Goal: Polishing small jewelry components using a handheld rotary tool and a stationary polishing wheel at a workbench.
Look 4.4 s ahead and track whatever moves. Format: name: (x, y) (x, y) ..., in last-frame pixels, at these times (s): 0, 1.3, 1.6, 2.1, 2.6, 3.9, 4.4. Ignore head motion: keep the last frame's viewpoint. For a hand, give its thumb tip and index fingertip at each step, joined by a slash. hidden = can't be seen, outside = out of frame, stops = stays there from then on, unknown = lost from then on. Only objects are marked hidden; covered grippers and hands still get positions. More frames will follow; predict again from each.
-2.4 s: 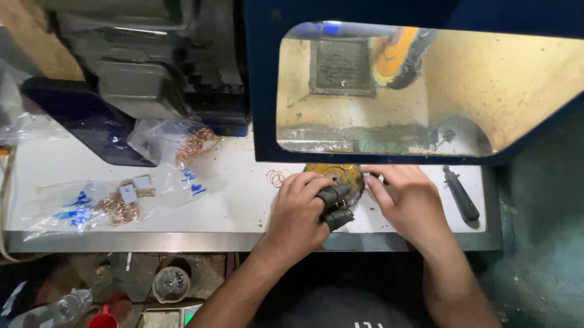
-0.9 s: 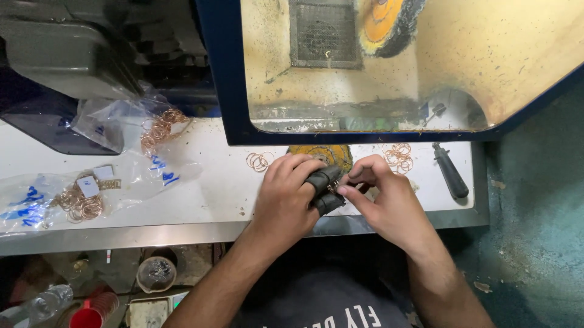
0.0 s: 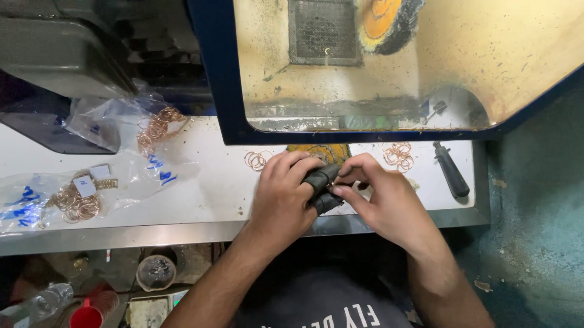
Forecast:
grey handheld rotary tool with small orange wheel: hidden hidden hidden (395, 249) (407, 166) (379, 190) (378, 189)
left hand: (316, 192)/(316, 187) (329, 198)/(320, 185) (329, 201)/(319, 188) (339, 205)/(331, 185) (345, 170)/(349, 161) (335, 190)/(334, 182) (334, 190)/(333, 184)
right hand: (340, 193)/(345, 175) (275, 274)/(269, 255) (265, 277)/(259, 251) (392, 266)/(402, 241) (397, 171)/(415, 153) (361, 194)/(371, 175) (362, 192)/(371, 175)

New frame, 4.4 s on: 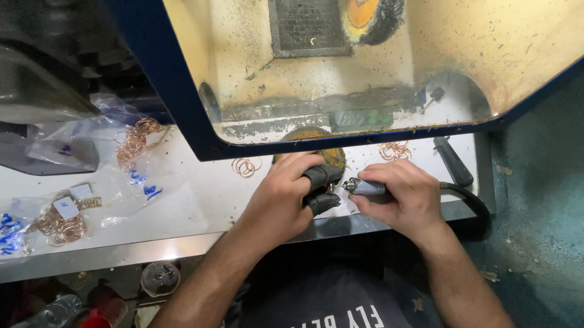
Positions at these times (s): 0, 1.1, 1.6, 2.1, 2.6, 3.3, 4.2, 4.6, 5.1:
grey handheld rotary tool with small orange wheel: (370, 188) (370, 187) (370, 188) (370, 187) (370, 188) (371, 188) (371, 189) (371, 189) (410, 181)
left hand: (324, 191)/(323, 185) (314, 193)/(323, 185) (319, 191)/(322, 186) (321, 190)/(325, 186) (318, 190)/(324, 186) (317, 191)/(324, 185) (316, 194)/(324, 186) (315, 195)/(322, 186) (306, 195)/(310, 192)
right hand: (354, 192)/(361, 174) (355, 192)/(361, 174) (354, 194)/(361, 176) (354, 193)/(361, 175) (355, 193)/(360, 175) (355, 193)/(361, 175) (355, 193)/(361, 176) (355, 193)/(361, 175) (392, 182)/(415, 172)

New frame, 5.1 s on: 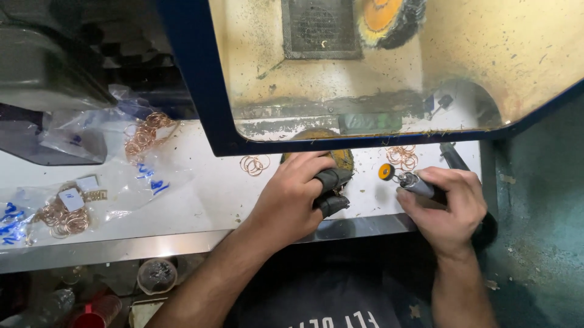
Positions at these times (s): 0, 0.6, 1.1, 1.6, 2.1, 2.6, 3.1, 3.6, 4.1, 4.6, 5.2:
grey handheld rotary tool with small orange wheel: (417, 185) (420, 183) (393, 236) hidden hidden hidden hidden hidden hidden hidden hidden
round yellow buffing wheel: (319, 155) (319, 155) (319, 155) (319, 155) (319, 155) (319, 155) (319, 155) (330, 145) (334, 72) (343, 98) (331, 175)
thin copper-colored ring: (339, 190) (300, 183) (268, 176) stops
left hand: (313, 195)/(318, 193) (247, 188)/(247, 178) (249, 205)/(232, 178) (251, 207)/(235, 175) (264, 234)/(271, 216) (262, 222)/(262, 206) (252, 223)/(257, 208) (262, 220)/(257, 207) (264, 219)/(261, 200) (263, 220)/(258, 200) (264, 218)/(258, 196)
right hand: (399, 186)/(422, 176) (402, 182)/(425, 173) (374, 246)/(398, 223) (231, 290)/(221, 255) (337, 298)/(327, 284) (412, 167)/(410, 152) (376, 194)/(389, 162) (338, 170)/(333, 136) (348, 67)/(360, 51) (375, 98)/(388, 50) (362, 191)/(377, 171)

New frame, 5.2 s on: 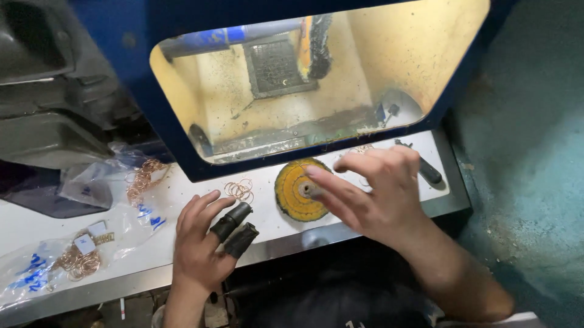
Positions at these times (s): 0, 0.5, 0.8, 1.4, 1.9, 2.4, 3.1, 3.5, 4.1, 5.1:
thin copper-colored ring: (365, 179) (365, 179) (365, 179) (365, 179) (365, 179) (365, 179) (323, 200) (322, 199) (332, 196) (313, 195)
left hand: (247, 234)/(239, 214) (249, 235)/(240, 213) (250, 236)/(240, 218) (249, 233)/(242, 209) (247, 233)/(239, 213) (306, 251)/(303, 228) (296, 239)/(299, 218) (272, 223)/(280, 205) (317, 209)/(316, 201) (323, 223)/(313, 177)
right hand: (313, 190)/(312, 169) (390, 145)/(397, 127) (394, 139)/(420, 115) (363, 165)/(359, 169) (367, 142)/(366, 105) (386, 189)/(388, 178) (321, 202)/(321, 197) (323, 201)/(324, 191) (330, 197)/(334, 186) (321, 194)/(312, 197)

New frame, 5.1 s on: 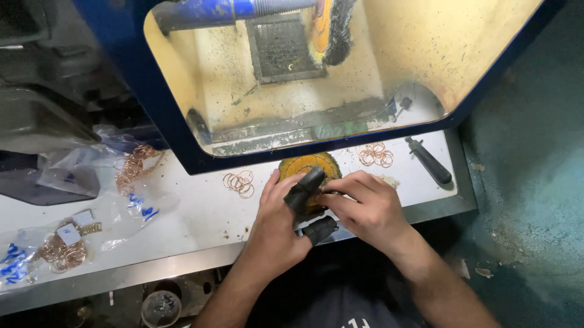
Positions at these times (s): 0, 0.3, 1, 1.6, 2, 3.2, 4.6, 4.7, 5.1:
thin copper-colored ring: (319, 194) (326, 203) (327, 203) (330, 201) (328, 203) (322, 202) stops
thin copper-colored ring: hidden hidden hidden hidden (387, 158) hidden (334, 190) (337, 190) (339, 199)
left hand: (329, 223)/(321, 174) (326, 216)/(323, 194) (334, 213)/(319, 195) (324, 212)/(321, 195) (328, 213)/(315, 205) (325, 215)/(316, 198) (318, 213)/(314, 199) stops
right hand: (328, 193)/(318, 196) (325, 197)/(337, 196) (328, 200)/(342, 190) (328, 202)/(344, 191) (391, 168)/(393, 151) (336, 184)/(333, 166) (339, 189)/(338, 184) (342, 192)/(341, 188) (340, 194)/(337, 189)

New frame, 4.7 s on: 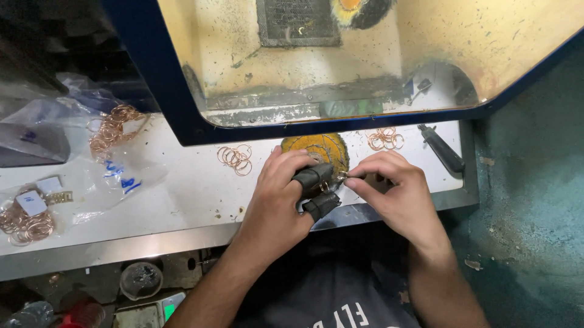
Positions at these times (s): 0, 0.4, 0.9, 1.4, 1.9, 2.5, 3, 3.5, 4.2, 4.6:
thin copper-colored ring: (323, 187) (324, 187) (323, 189) (325, 187) (325, 188) (325, 189) (330, 190) (324, 191) (332, 199) (308, 208)
thin copper-colored ring: (343, 176) (346, 186) (330, 187) (329, 186) (328, 187) (327, 188) (331, 189) (326, 190) (333, 198) (310, 209)
left hand: (320, 199)/(319, 182) (320, 200)/(319, 183) (329, 193)/(321, 182) (332, 196)/(319, 182) (327, 192)/(317, 182) (332, 195)/(321, 182) (313, 197)/(327, 177) (309, 200)/(318, 187) (340, 212)/(333, 186) (312, 221)/(305, 187)
right hand: (348, 178)/(348, 174) (347, 180)/(345, 175) (330, 178)/(336, 177) (339, 180)/(333, 178) (332, 188)/(326, 191) (331, 191)/(324, 191) (350, 201)/(335, 188) (357, 199)/(331, 187) (239, 256)/(235, 258) (343, 283)/(338, 254)

